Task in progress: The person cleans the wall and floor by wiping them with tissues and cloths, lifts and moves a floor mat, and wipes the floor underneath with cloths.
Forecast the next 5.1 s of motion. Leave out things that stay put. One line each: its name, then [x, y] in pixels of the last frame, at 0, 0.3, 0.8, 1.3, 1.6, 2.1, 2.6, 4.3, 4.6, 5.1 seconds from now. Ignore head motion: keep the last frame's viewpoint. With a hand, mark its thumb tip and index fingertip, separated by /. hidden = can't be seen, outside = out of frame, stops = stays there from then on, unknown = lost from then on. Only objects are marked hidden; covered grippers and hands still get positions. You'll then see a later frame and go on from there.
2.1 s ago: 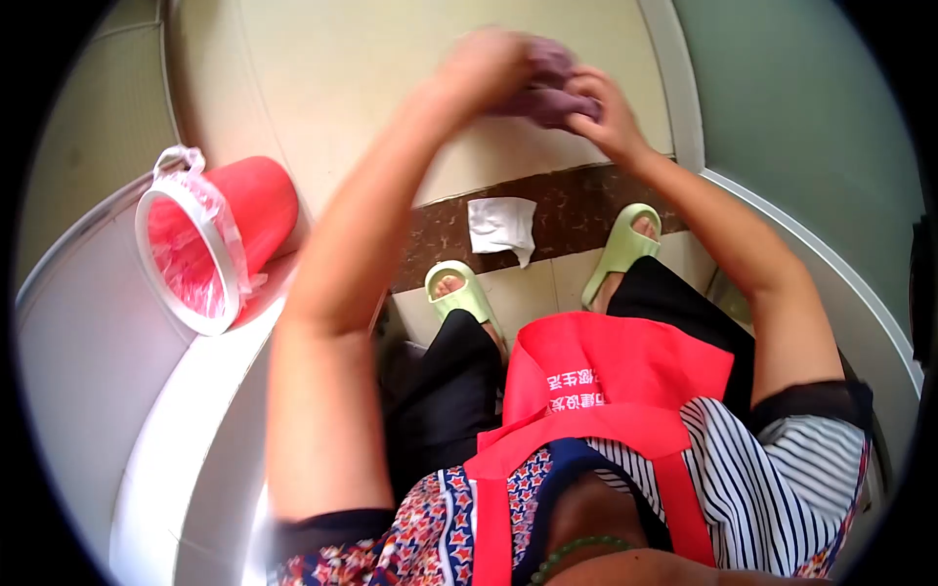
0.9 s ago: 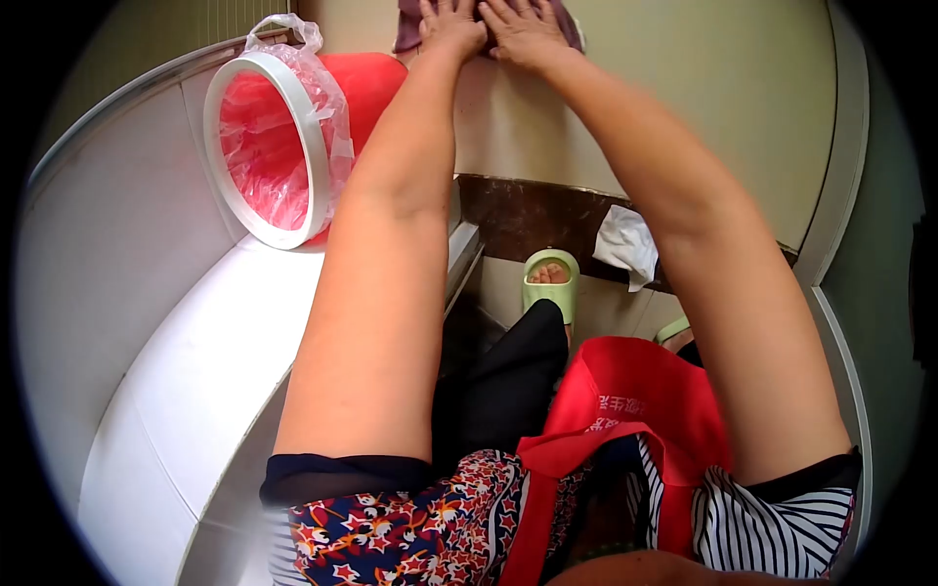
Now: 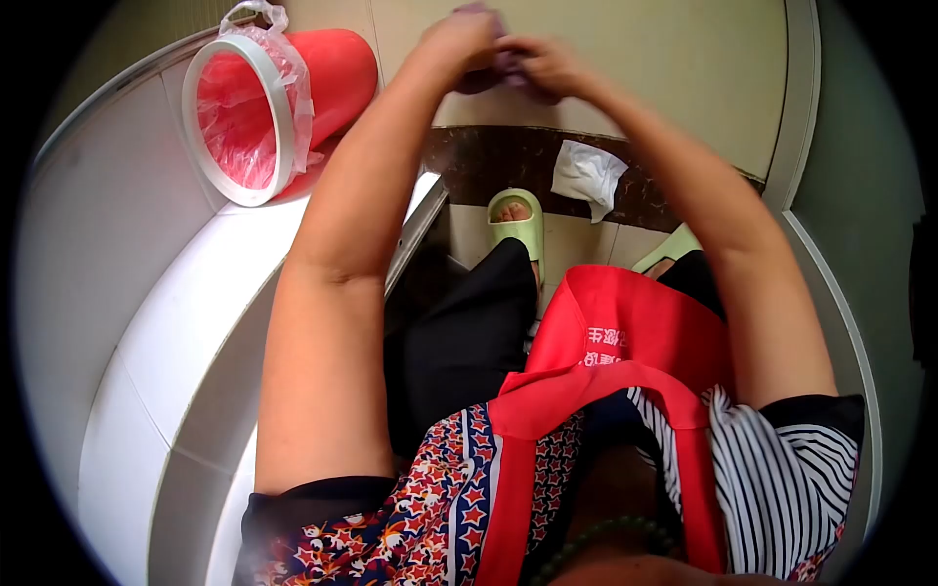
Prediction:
purple cloth: [498, 62] [668, 101] [547, 95] [459, 94] [416, 89] [535, 1] [654, 41] [648, 132] [667, 172] [648, 205]
left hand: [494, 61]/[485, 53] [651, 115]/[652, 106] [520, 105]/[517, 107] [422, 106]/[422, 108] [396, 108]/[395, 107] [501, 37]/[492, 25] [701, 36]/[695, 3] [634, 155]/[640, 122] [637, 182]/[643, 165] [606, 234]/[619, 214]
right hand: [517, 61]/[496, 53] [687, 123]/[685, 93] [557, 116]/[553, 88] [467, 140]/[450, 121] [432, 134]/[418, 126] [555, 42]/[533, 12] [719, 31]/[719, 1] [670, 134]/[660, 111] [669, 177]/[666, 154] [666, 214]/[667, 189]

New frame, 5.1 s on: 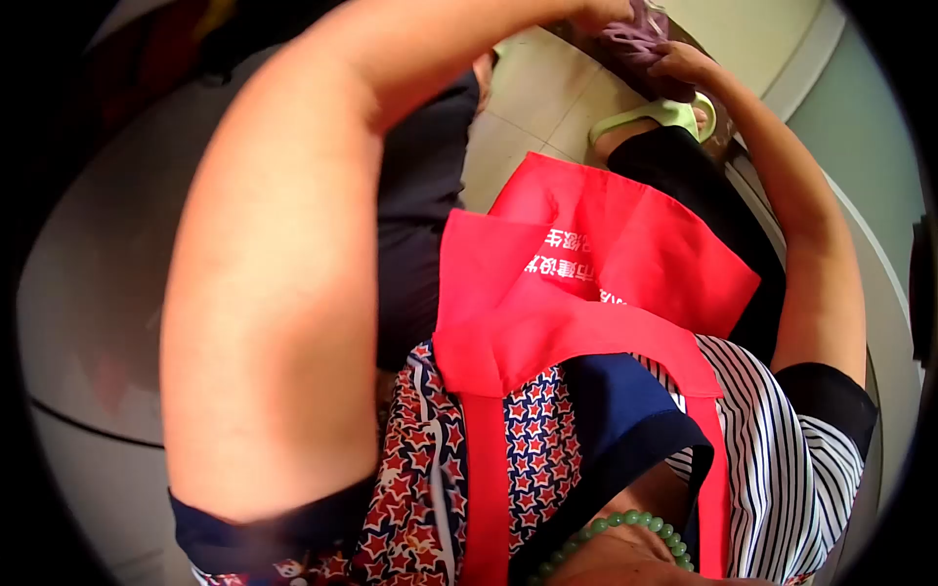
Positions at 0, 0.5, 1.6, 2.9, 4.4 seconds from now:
purple cloth: [639, 41] [626, 68] hidden [446, 132] [463, 140]
blue-gray cartoon floor mat: hidden hidden hidden [322, 231] [373, 285]
left hand: [593, 32]/[609, 24] [535, 16]/outside unknown
right hand: [652, 73]/[651, 55] [620, 51]/[614, 58] unknown

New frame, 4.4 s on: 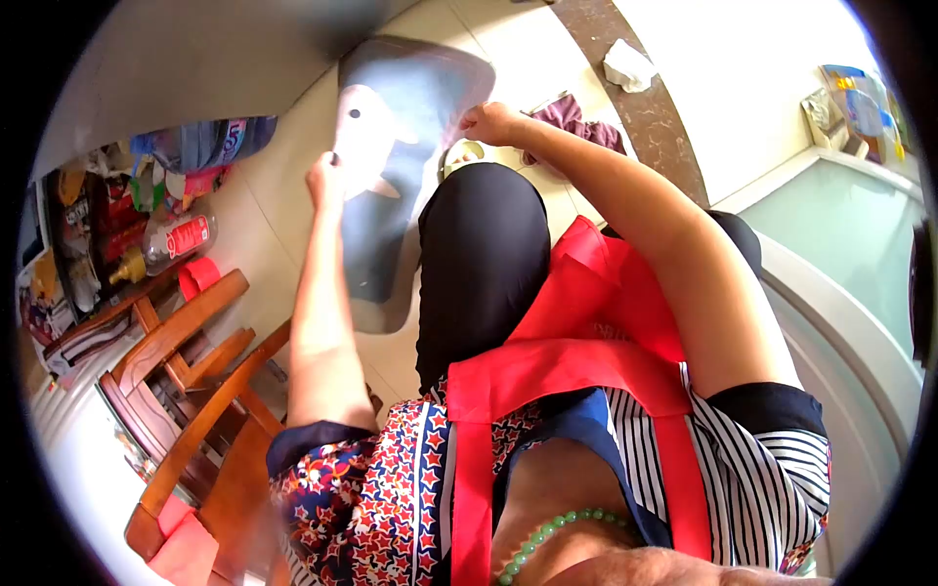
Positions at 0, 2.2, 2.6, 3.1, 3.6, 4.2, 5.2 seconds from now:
purple cloth: [577, 129] [577, 129] [577, 129] [577, 129] [575, 132] [562, 112] [551, 113]
white tissue: [629, 66] [629, 66] [629, 66] [627, 72] [666, 130] [611, 5] [626, 14]
blue-gray cartoon floor mat: [396, 168] hidden [731, 81] stops

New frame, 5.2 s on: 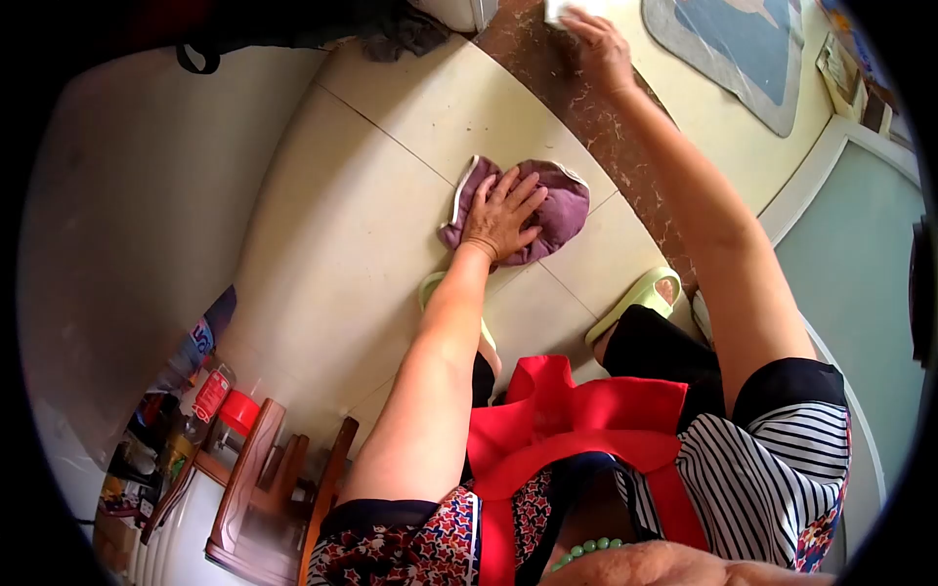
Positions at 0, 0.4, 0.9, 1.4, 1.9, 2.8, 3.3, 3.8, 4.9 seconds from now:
purple cloth: [520, 212] [505, 218] [512, 220] [519, 218] [522, 251] [511, 274] stops
white tissue: [566, 12] [450, 125] [518, 110] [676, 156] [630, 180] [532, 213] [532, 213] [532, 213] hidden
gray rag: [403, 37] [403, 37] [403, 37] hidden hidden [383, 46] [342, 243] [409, 394] [424, 393]
left hand: [535, 229]/[545, 191] [532, 231]/[538, 194] [533, 227]/[539, 194] [531, 228]/[540, 202] [520, 306]/[550, 273] [483, 217]/[484, 200] [352, 214]/[358, 202] [397, 393]/[395, 392] [429, 394]/[424, 391]
right hand: [572, 40]/[557, 26] [472, 134]/[448, 128] [525, 136]/[507, 127] [670, 164]/[664, 152] [632, 192]/[630, 185] [402, 18]/[388, 10] [379, 227]/[356, 217] [397, 376]/[375, 362] [426, 290]/[415, 281]

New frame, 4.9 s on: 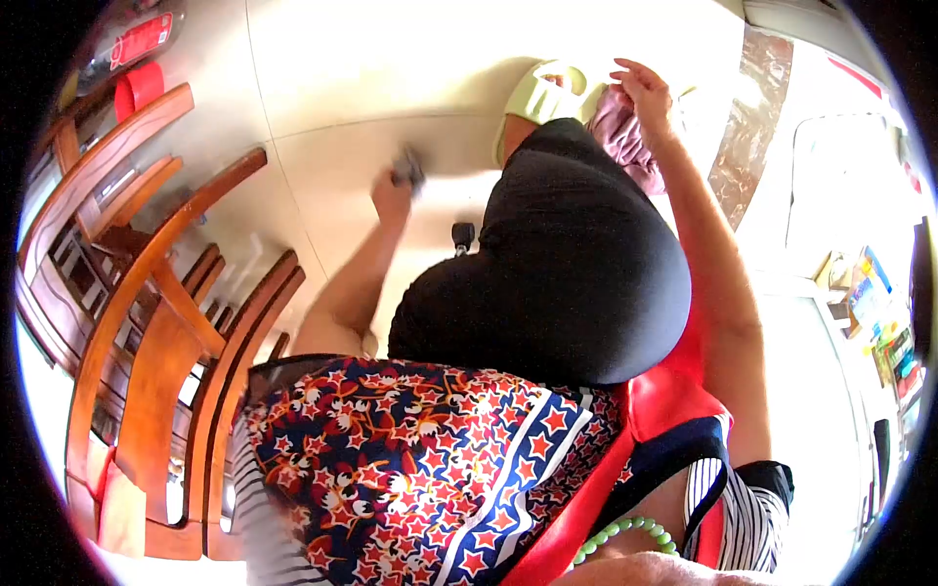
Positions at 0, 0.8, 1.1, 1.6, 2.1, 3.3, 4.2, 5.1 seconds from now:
gray rag: [407, 170] outside outside [360, 43] [386, 101] [516, 40] outside outside
left hand: [409, 176]/[403, 170] outside outside [368, 125]/[363, 120] [388, 112]/[382, 108] [511, 28]/[504, 11] outside outside
right hand: [624, 73]/[615, 60] [680, 56]/[675, 41] outside [644, 24]/[633, 11] [631, 8]/outside [530, 56]/[522, 30] [542, 31]/[554, 7] [610, 15]/[598, 8]

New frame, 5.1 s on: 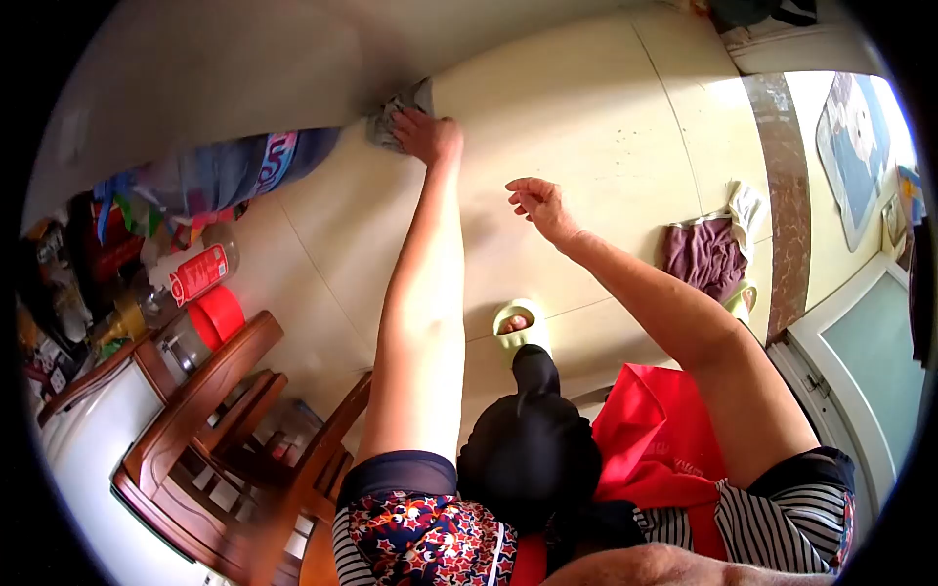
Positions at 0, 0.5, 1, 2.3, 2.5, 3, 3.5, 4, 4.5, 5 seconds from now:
purple cloth: [705, 256] [705, 256] [705, 256] [705, 256] [705, 256] [705, 256] [706, 276] [694, 270] stops
gray rag: [400, 116] [503, 47] [607, 17] [721, 121] [724, 143] [770, 155] [726, 159] [757, 128] [683, 83] [609, 113]
left hand: [439, 117]/[403, 110] [537, 46]/[518, 44] [637, 30]/[621, 7] [702, 124]/[714, 138] [706, 133]/[722, 141] [762, 140]/[788, 135] [700, 282]/[709, 244] [568, 216]/[581, 172] [515, 165]/[484, 132] [494, 163]/[475, 132]
right hand: [521, 193]/[509, 190] [621, 166]/[609, 157] [675, 165]/[664, 153] [741, 217]/[738, 211] [745, 172]/[748, 144] [779, 157]/[782, 131] [717, 171]/[724, 156] [753, 138]/[755, 120] [688, 94]/[682, 75] [632, 125]/[612, 109]

